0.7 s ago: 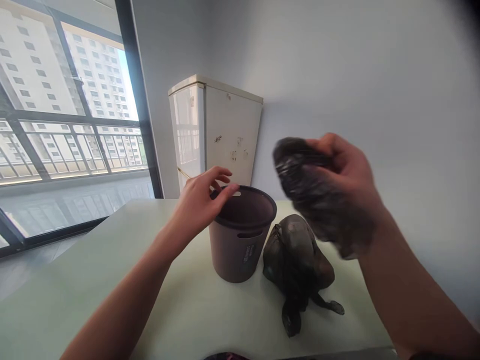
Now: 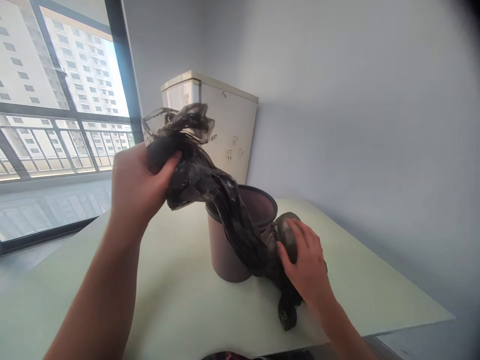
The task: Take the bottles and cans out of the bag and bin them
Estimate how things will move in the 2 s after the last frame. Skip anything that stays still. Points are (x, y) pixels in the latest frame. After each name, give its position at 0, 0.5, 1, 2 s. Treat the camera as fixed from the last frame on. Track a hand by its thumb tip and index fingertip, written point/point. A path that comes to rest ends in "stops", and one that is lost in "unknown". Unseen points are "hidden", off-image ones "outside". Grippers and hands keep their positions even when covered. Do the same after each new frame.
empty black bin liner: (210, 188) (213, 196) (219, 199) (249, 200)
black bag of bottles and cans: (287, 255) (304, 239) (335, 252) (396, 253)
left hand: (179, 159)/(173, 166) (186, 164)/(179, 173) (188, 168)/(181, 176) (210, 173)/(209, 175)
right hand: (278, 244)/(282, 222) (304, 239)/(304, 231) (341, 249)/(347, 237) (307, 143)/(298, 159)

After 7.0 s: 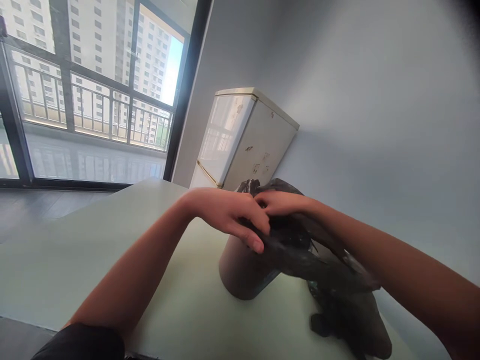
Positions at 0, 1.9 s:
mauve plastic waste bin: (249, 265) (262, 259)
empty black bin liner: (300, 238) (271, 240)
right hand: (257, 214)/(258, 213) (305, 219)/(286, 224)

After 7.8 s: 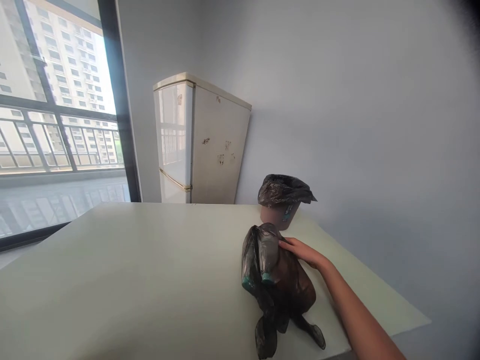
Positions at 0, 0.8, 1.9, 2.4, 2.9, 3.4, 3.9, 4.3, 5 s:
black bag of bottles and cans: (276, 278) (267, 282) (267, 282) (267, 282) (250, 279) (234, 272) (233, 267) (234, 263) (228, 260)
right hand: (277, 242)/(272, 247) (270, 243)/(268, 251) (270, 243)/(268, 252) (270, 242)/(266, 250) (257, 238)/(251, 242) (238, 240)/(232, 229) (245, 271)/(249, 267) (248, 256)/(243, 250) (243, 255)/(241, 258)

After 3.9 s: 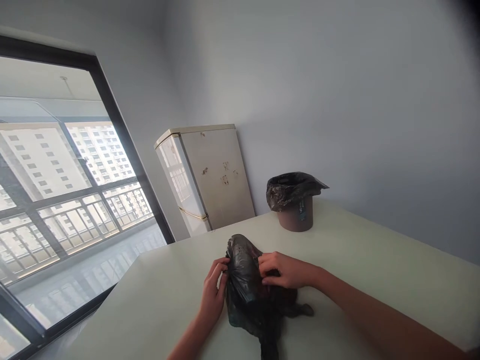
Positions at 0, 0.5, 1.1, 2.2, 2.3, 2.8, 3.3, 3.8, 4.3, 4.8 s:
black bag of bottles and cans: (255, 287) (252, 283) (246, 281) (259, 272) (259, 271) (253, 271) (244, 280) (251, 267) (256, 272) (252, 271)
left hand: (226, 272)/(230, 274) (235, 286)/(238, 266) (227, 281)/(232, 285) (245, 301)/(241, 269) (235, 296)/(239, 271) (221, 274)/(224, 266) (215, 268)/(217, 267) (211, 270)/(212, 262) (234, 277)/(235, 278) (228, 272)/(230, 277)
right hand: (265, 289)/(270, 283) (261, 272)/(258, 267) (258, 272)/(259, 276) (265, 243)/(266, 250) (266, 240)/(267, 248) (268, 238)/(271, 244) (269, 274)/(255, 277) (270, 246)/(261, 250) (275, 265)/(256, 254) (261, 292)/(253, 290)

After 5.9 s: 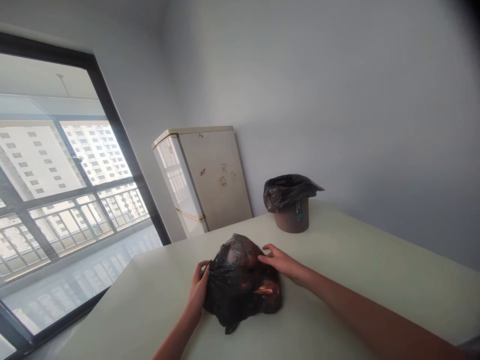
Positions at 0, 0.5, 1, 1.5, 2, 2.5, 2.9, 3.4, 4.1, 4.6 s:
black bag of bottles and cans: (241, 280) (241, 282) (244, 286) (248, 284) (244, 277) (243, 267) (245, 275) (244, 276) (247, 278) (252, 280)
left hand: (211, 265)/(212, 264) (203, 262)/(206, 266) (223, 275)/(219, 258) (224, 276)/(227, 269) (218, 273)/(218, 264) (240, 302)/(251, 289) (219, 287)/(228, 288) (212, 282)/(216, 276) (214, 278)/(221, 277) (210, 285)/(222, 284)
right hand: (258, 255)/(261, 251) (262, 246)/(261, 254) (267, 236)/(267, 230) (263, 314)/(244, 303) (264, 272)/(253, 279) (261, 285)/(252, 282) (265, 269)/(259, 279) (257, 273)/(255, 277) (262, 245)/(258, 251) (263, 265)/(263, 264)

